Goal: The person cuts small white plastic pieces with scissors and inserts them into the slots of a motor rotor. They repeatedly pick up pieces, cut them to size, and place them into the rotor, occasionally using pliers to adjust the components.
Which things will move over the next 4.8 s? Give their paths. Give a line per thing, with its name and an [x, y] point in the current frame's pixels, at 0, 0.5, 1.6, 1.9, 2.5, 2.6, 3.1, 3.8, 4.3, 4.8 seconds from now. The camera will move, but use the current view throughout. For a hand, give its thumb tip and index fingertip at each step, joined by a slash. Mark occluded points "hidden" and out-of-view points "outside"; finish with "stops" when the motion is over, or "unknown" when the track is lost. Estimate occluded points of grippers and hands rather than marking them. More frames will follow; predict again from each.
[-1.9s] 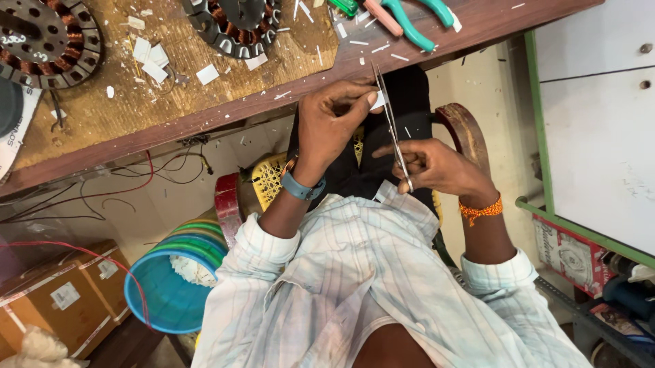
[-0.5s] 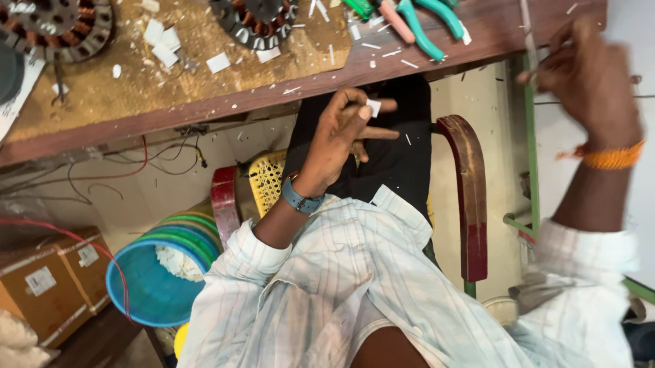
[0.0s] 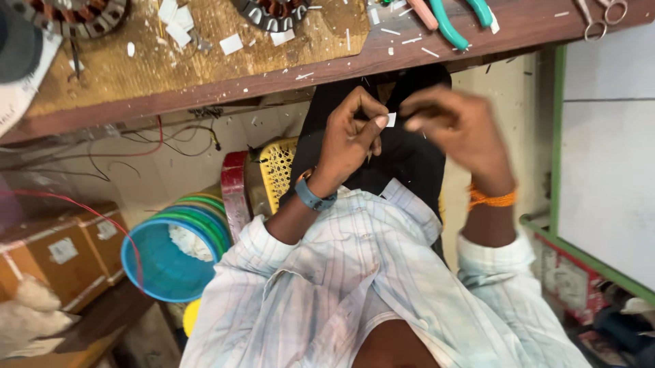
small white plastic piece: [390, 120] [402, 133] [357, 87] [277, 1] hidden hidden hidden hidden hidden hidden
copper-wound motor rotor with shaft: [272, 8] [272, 8] [272, 8] [272, 8] outside outside outside outside outside outside
left hand: [385, 119]/[380, 114] [395, 143]/[400, 120] [327, 83]/[326, 80] [299, 13]/outside outside outside outside outside outside outside
right hand: [415, 126]/[416, 107] [404, 131]/[413, 130] [363, 93]/[368, 89] [285, 5]/outside outside outside outside outside outside outside

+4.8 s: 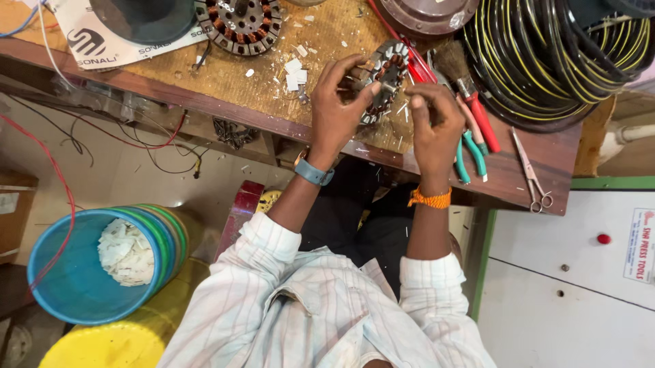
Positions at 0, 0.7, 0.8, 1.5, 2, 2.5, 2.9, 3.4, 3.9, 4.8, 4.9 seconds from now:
copper-wound motor rotor with shaft: [383, 82] [387, 90] [384, 87] [387, 86] [391, 89] [387, 85] [388, 83] [389, 51] [387, 82] [404, 99] [401, 100]
small green screwdriver: [430, 106] [434, 98] [452, 98] [393, 104] [393, 108] [391, 106] [390, 102] [455, 103] stops
left hand: [379, 88]/[362, 57] [380, 110]/[364, 74] [381, 112]/[363, 77] [384, 119]/[366, 85] [380, 124]/[367, 85] [379, 115]/[366, 87] [376, 112]/[364, 86] [379, 80]/[360, 47] [391, 101]/[373, 68] [354, 118]/[356, 83] [362, 126]/[361, 78]
right hand: [416, 94]/[411, 92] [431, 100]/[441, 77] [444, 99]/[453, 75] [395, 111]/[397, 93] [398, 113]/[395, 100] [389, 110]/[394, 100] [392, 102]/[391, 101] [434, 93]/[435, 87] [416, 94]/[421, 74] [443, 117]/[437, 98] [442, 122]/[435, 99]

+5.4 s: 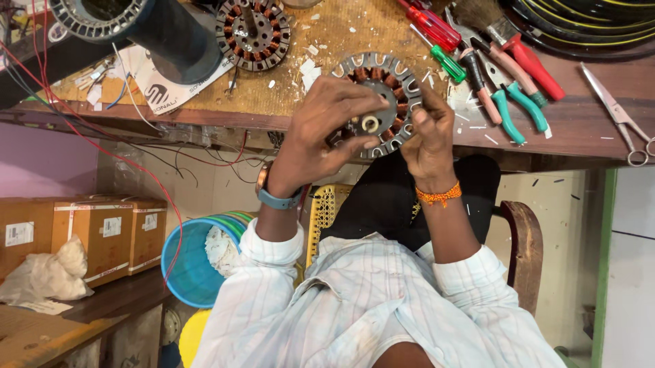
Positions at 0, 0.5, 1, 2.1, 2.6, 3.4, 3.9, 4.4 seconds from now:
copper-wound motor rotor with shaft: [372, 105] [356, 117] [365, 129] [381, 141] [391, 142] [404, 120] [389, 118] hidden
left hand: [382, 148]/[383, 103] [349, 90]/[355, 52] [362, 116]/[357, 92] [372, 118]/[367, 98] [364, 115]/[374, 99] [283, 137]/[306, 117] [389, 135]/[391, 111] unknown
right hand: [418, 115]/[405, 81] [402, 129]/[391, 93] [411, 119]/[393, 94] [432, 133]/[415, 103] [445, 131]/[427, 102] [459, 101]/[439, 88] [449, 93]/[420, 80] [455, 68]/[445, 71]

